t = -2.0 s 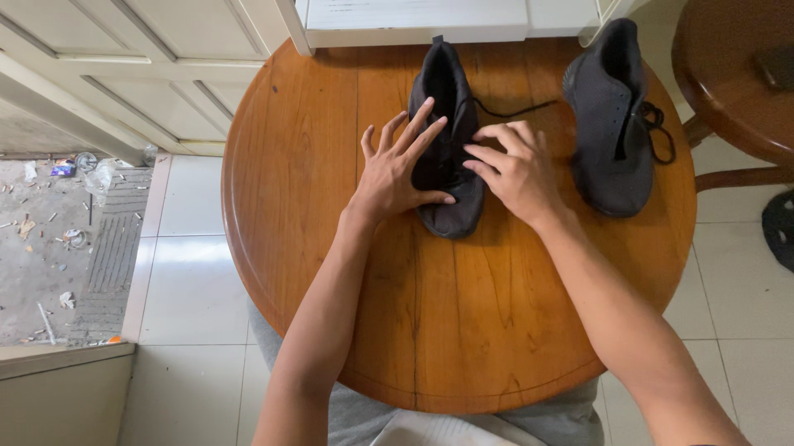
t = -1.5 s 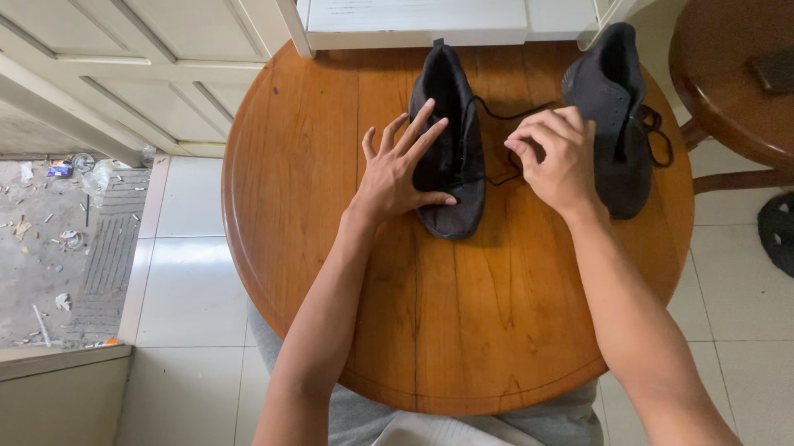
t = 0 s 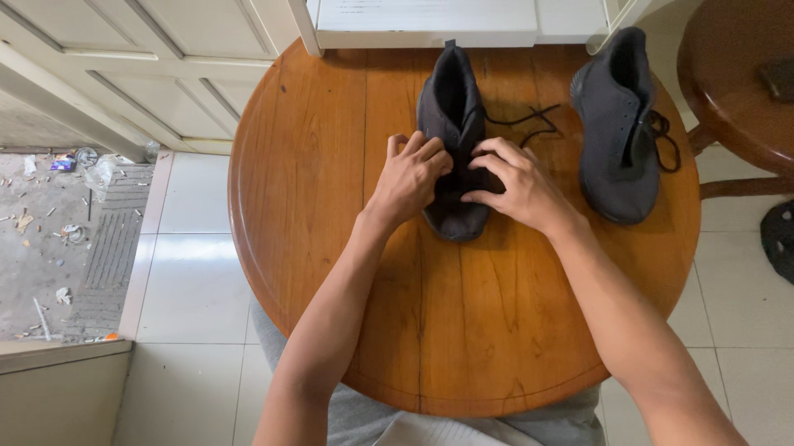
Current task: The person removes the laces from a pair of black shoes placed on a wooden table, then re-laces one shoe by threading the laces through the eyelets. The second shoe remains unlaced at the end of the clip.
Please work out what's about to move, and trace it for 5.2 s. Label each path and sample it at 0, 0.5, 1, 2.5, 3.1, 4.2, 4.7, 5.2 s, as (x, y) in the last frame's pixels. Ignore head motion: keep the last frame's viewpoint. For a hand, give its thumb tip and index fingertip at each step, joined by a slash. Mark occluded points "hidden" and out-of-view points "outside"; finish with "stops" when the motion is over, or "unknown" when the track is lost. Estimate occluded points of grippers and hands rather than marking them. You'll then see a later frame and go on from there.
black shoelace: (496, 136) (491, 139) (475, 159) (418, 156) (450, 172) (415, 156) (449, 174) (434, 167)
left hand: (437, 169)/(445, 169) (427, 181)/(444, 179) (448, 174)/(434, 176) (377, 137)/(374, 141) (444, 170)/(439, 158) (386, 125)/(386, 130) (440, 174)/(435, 163) (419, 155)/(421, 149)

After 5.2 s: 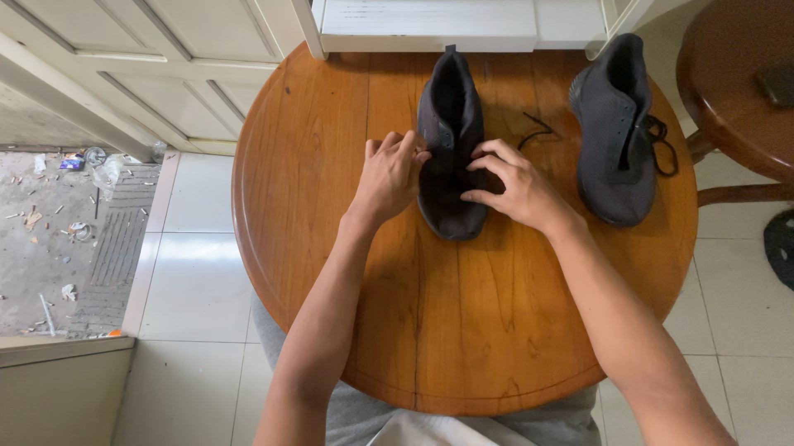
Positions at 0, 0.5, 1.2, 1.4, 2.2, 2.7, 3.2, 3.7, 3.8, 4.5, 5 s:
black sneaker: (450, 147) (453, 146) (454, 150) (454, 167) (459, 188) (452, 160) (450, 160) (453, 154) (452, 158) (459, 134) (459, 134)
black shoelace: (434, 167) (453, 177) (456, 171) (457, 177) (461, 203) (454, 168) (447, 156) (446, 156) (446, 156) (463, 150) (462, 152)
left hand: (419, 156)/(421, 149) (441, 188)/(420, 169) (437, 148)/(434, 143) (439, 148)/(435, 149) (433, 145)/(421, 134) (445, 213)/(439, 161) (430, 123)/(432, 118) (420, 129)/(418, 117) (421, 135)/(423, 126) (447, 168)/(456, 158) (446, 169)/(453, 164)
right hand: (465, 200)/(472, 172) (483, 177)/(490, 173) (481, 146)/(486, 141) (480, 147)/(484, 140) (502, 139)/(511, 128) (472, 218)/(477, 154) (470, 218)/(472, 168) (471, 212)/(473, 164) (471, 212)/(477, 163) (487, 164)/(475, 158) (477, 165)/(479, 164)

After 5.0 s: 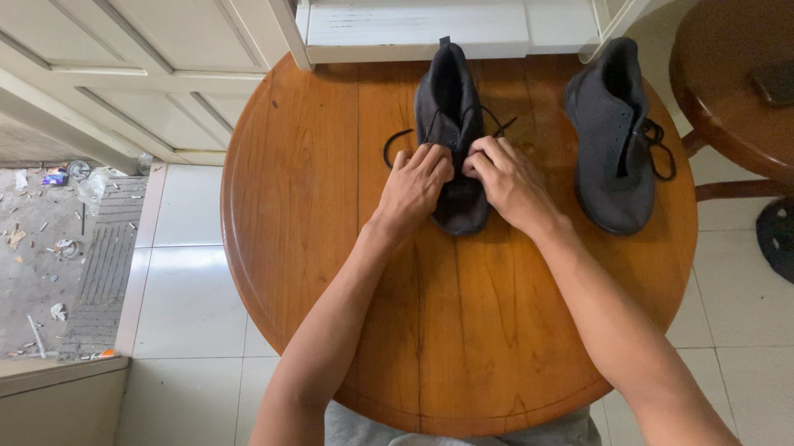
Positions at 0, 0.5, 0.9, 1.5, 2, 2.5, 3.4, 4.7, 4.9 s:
black shoelace: (455, 159) (457, 159) (458, 160) (457, 160) (453, 164) (455, 167) (448, 172) (437, 181) (438, 182)
left hand: (440, 176)/(447, 171) (430, 181)/(446, 173) (435, 175)/(449, 172) (455, 174)/(447, 167) (448, 181)/(437, 178) (450, 185)/(443, 173) (432, 181)/(430, 174) (380, 163)/(379, 167) (363, 168)/(357, 171)
right hand: (471, 172)/(473, 170) (475, 178)/(470, 165) (476, 176)/(469, 169) (478, 177)/(468, 171) (472, 188)/(484, 188) (471, 180)/(479, 167) (466, 181)/(472, 174) (502, 169)/(509, 166) (523, 165)/(532, 163)

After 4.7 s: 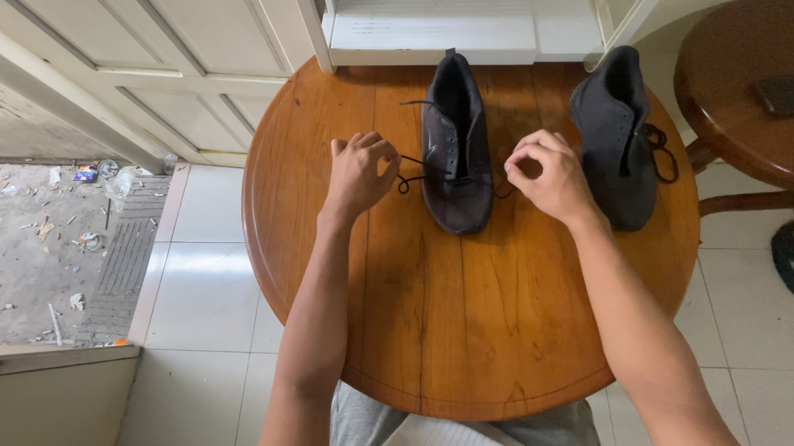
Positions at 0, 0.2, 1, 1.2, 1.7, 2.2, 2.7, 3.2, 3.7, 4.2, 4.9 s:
black shoelace: (447, 178) (448, 180) (452, 182) (452, 180) (457, 178) (476, 178) (487, 169) (475, 175) (465, 177) (490, 163) (462, 157)
left hand: (394, 160)/(392, 164) (377, 165)/(371, 167) (415, 165)/(412, 163) (405, 159)/(399, 158) (444, 175)/(440, 171) (438, 165)/(435, 169) (442, 176)/(439, 173) (446, 175)/(443, 171) (445, 178)/(451, 172) (449, 173)/(446, 172) (426, 154)/(425, 143)
right hand: (509, 168)/(517, 165) (530, 165)/(539, 164) (507, 173)/(516, 170) (528, 158)/(538, 157) (474, 176)/(477, 163) (514, 146)/(513, 150) (536, 137)/(530, 141) (496, 162)/(503, 152) (481, 172)/(484, 167) (508, 148)/(530, 118) (462, 201)/(468, 157)

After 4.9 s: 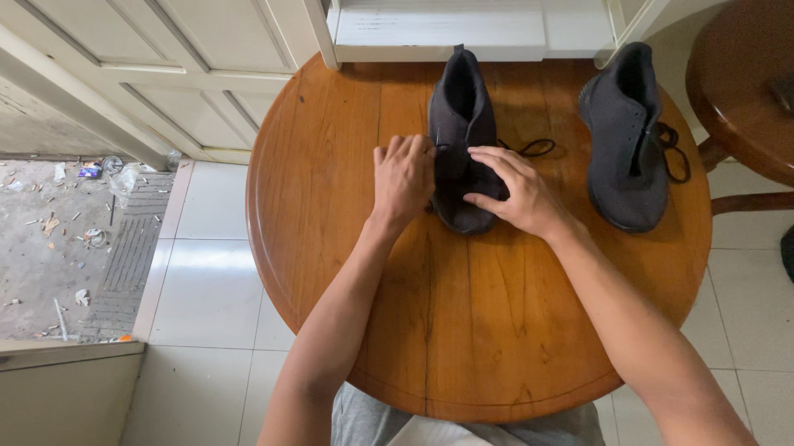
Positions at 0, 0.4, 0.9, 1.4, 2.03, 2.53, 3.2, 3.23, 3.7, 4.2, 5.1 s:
black sneaker: (464, 144) (462, 146) (464, 133) (456, 176) (444, 239) (448, 184) (462, 144) (462, 144) (454, 151) (457, 182) (430, 136)
black shoelace: (465, 155) (464, 180) (471, 169) (471, 192) (471, 129) (486, 128) (507, 118) (507, 119) (524, 101) (391, 91) (364, 133)
left hand: (428, 153)/(428, 141) (445, 187)/(432, 175) (472, 203)/(467, 146) (463, 244)/(456, 180) (453, 295)/(444, 241) (459, 246)/(452, 187) (478, 217)/(469, 147) (477, 218)/(468, 148) (469, 218)/(459, 152) (310, 160)/(331, 119) (376, 161)/(372, 134)
right hand: (465, 200)/(471, 156) (490, 185)/(491, 171) (477, 182)/(475, 169) (477, 159)/(481, 163) outside (495, 122)/(500, 87) (491, 182)/(488, 173) (491, 179)/(488, 171) (532, 51)/(543, 51) outside (424, 178)/(447, 113)

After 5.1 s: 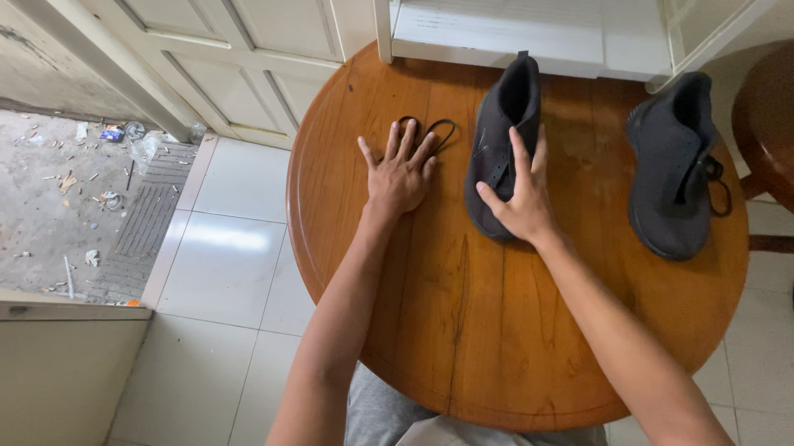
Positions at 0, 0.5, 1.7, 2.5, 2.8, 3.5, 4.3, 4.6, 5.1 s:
black sneaker: (506, 149) (391, 135) (427, 135) stops
black shoelace: (424, 134) (349, 121) (370, 142) stops
black sneaker: (671, 167) (671, 167) (633, 176) (572, 178) (581, 177) (580, 178) (574, 178) (566, 189) (550, 192)
left hand: (431, 163)/(430, 137) (351, 135)/(350, 112) (530, 199)/(532, 163) (519, 233)/(519, 166) (518, 211)/(513, 152) (519, 205)/(510, 159) (500, 181)/(510, 145) (546, 198)/(522, 163) (536, 198)/(534, 165)
right hand: (479, 187)/(516, 128) (378, 176)/(394, 115) (596, 190)/(661, 140) (572, 174)/(586, 175) (576, 172)/(584, 173) (590, 169)/(585, 182) (622, 163)/(632, 153) (595, 197)/(605, 176) (546, 204)/(563, 173)

